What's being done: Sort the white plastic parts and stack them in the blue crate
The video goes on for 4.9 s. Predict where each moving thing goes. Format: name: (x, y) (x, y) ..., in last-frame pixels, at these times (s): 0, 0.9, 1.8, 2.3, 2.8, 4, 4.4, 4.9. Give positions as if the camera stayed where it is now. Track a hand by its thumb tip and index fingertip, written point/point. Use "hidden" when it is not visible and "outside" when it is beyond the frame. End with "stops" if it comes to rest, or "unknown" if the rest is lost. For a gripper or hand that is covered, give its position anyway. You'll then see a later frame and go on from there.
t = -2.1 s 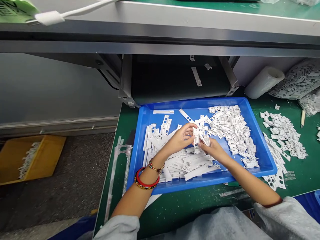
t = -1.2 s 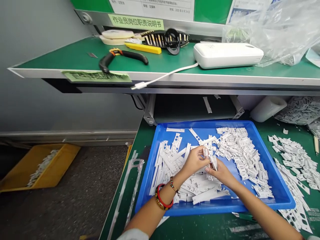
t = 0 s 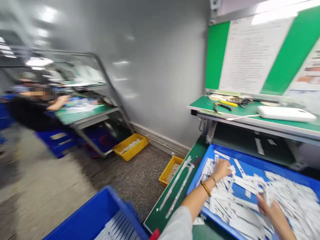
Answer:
bunch of white slotted plastic strips: hidden (266, 201) outside (300, 233) (313, 230) outside (308, 239) (291, 208)
white slotted plastic strip: (231, 177) (256, 185) hidden hidden hidden hidden hidden hidden
left hand: (232, 173)/(232, 169) (252, 177)/(259, 174) (267, 187)/(275, 189) (270, 188)/(273, 193) (292, 220)/(290, 214) (266, 175)/(273, 173) (252, 170)/(252, 170) (248, 183)/(254, 178)

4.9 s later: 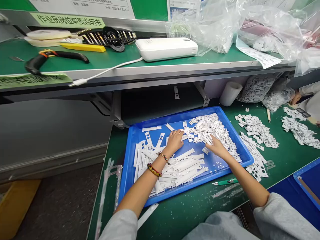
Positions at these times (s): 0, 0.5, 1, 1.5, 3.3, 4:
bunch of white slotted plastic strips: (207, 140) (199, 123) (200, 120) (204, 138) hidden hidden
left hand: (182, 141)/(185, 134) (174, 137)/(177, 132) (187, 127)/(189, 130) (183, 125)/(182, 128) unknown
right hand: (206, 144)/(204, 139) (201, 130)/(199, 124) (206, 123)/(203, 119) (207, 143)/(207, 138) unknown

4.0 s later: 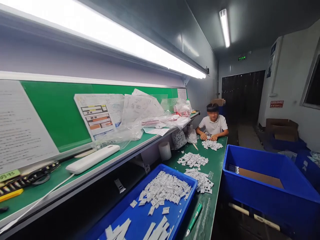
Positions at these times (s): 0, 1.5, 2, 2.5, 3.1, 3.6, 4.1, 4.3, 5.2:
bunch of white slotted plastic strips: hidden (262, 175) (248, 185) (246, 163) (235, 160) stops
white slotted plastic strip: hidden hidden hidden (254, 152) (243, 170) (244, 173) (240, 154) hidden hidden
white slotted plastic strip: hidden hidden hidden hidden hidden hidden hidden (243, 153) (245, 173)

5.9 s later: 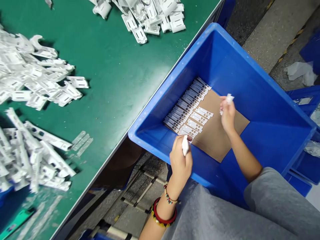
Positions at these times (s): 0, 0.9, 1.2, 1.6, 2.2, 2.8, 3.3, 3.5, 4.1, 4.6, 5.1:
bunch of white slotted plastic strips: (186, 145) (188, 133) (189, 132) (187, 132) (179, 134) (186, 129) (203, 132) (191, 130) (192, 133) (194, 130) hidden
white slotted plastic strip: (227, 102) (202, 107) (204, 105) (204, 104) (203, 105) (202, 109) hidden hidden hidden hidden hidden
white slotted plastic strip: hidden hidden hidden hidden hidden hidden (219, 114) (219, 109) (206, 103) (208, 105) (208, 105)
left hand: (185, 144)/(190, 136) (186, 142)/(190, 137) (187, 142)/(191, 138) (185, 143)/(189, 140) (180, 144)/(184, 138) (186, 142)/(189, 133) (194, 140)/(194, 130) (189, 137)/(190, 128) (192, 139)/(193, 137) (194, 139)/(193, 133) (197, 141)/(197, 139)
right hand: (221, 103)/(216, 100) (205, 108)/(204, 107) (207, 107)/(205, 105) (208, 106)/(205, 105) (204, 107)/(205, 107) (204, 108)/(204, 106) (214, 115)/(210, 113) (218, 107)/(215, 106) (208, 104)/(206, 101) (197, 131)/(191, 127) (216, 92)/(214, 94)

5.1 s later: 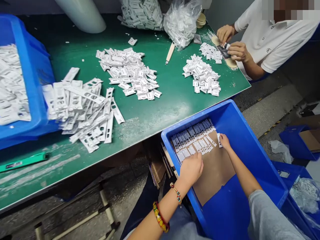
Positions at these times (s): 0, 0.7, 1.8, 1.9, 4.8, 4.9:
white slotted plastic strip: (219, 140) (212, 142) (205, 160) (205, 160) hidden hidden
left hand: (201, 161)/(201, 161) (204, 167)/(203, 167) (190, 173)/(192, 167) (156, 165)/(160, 158) (16, 71)/(65, 81) (16, 60)/(70, 74)
right hand: (221, 134)/(218, 135) (212, 140)/(213, 141) (224, 138)/(224, 135) (208, 130)/(210, 126) (62, 93)/(78, 81) (64, 93)/(80, 78)

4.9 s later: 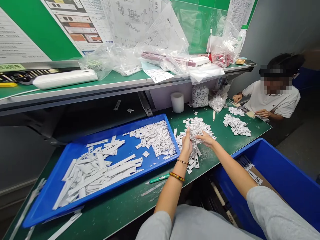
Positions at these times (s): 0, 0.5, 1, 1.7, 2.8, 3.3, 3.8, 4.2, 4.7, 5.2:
thick bundle of white plastic strips: (194, 136) (213, 140) (214, 140) (214, 158) (200, 166) (205, 174) (203, 173) (207, 176) (204, 179) (201, 180)
long white plastic strip: hidden hidden hidden hidden (189, 130) (189, 130) (189, 130) (187, 130) (179, 126) (184, 119)
left hand: (189, 128)/(193, 130) (219, 138)/(213, 137) (220, 143)/(214, 137) (214, 160)/(214, 153) (200, 170)/(201, 161) (204, 178)/(205, 169) (202, 179)/(203, 169) (207, 182)/(206, 173) (204, 186)/(204, 176) (204, 186)/(201, 176)
right hand: (194, 137)/(192, 131) (210, 144)/(212, 134) unknown

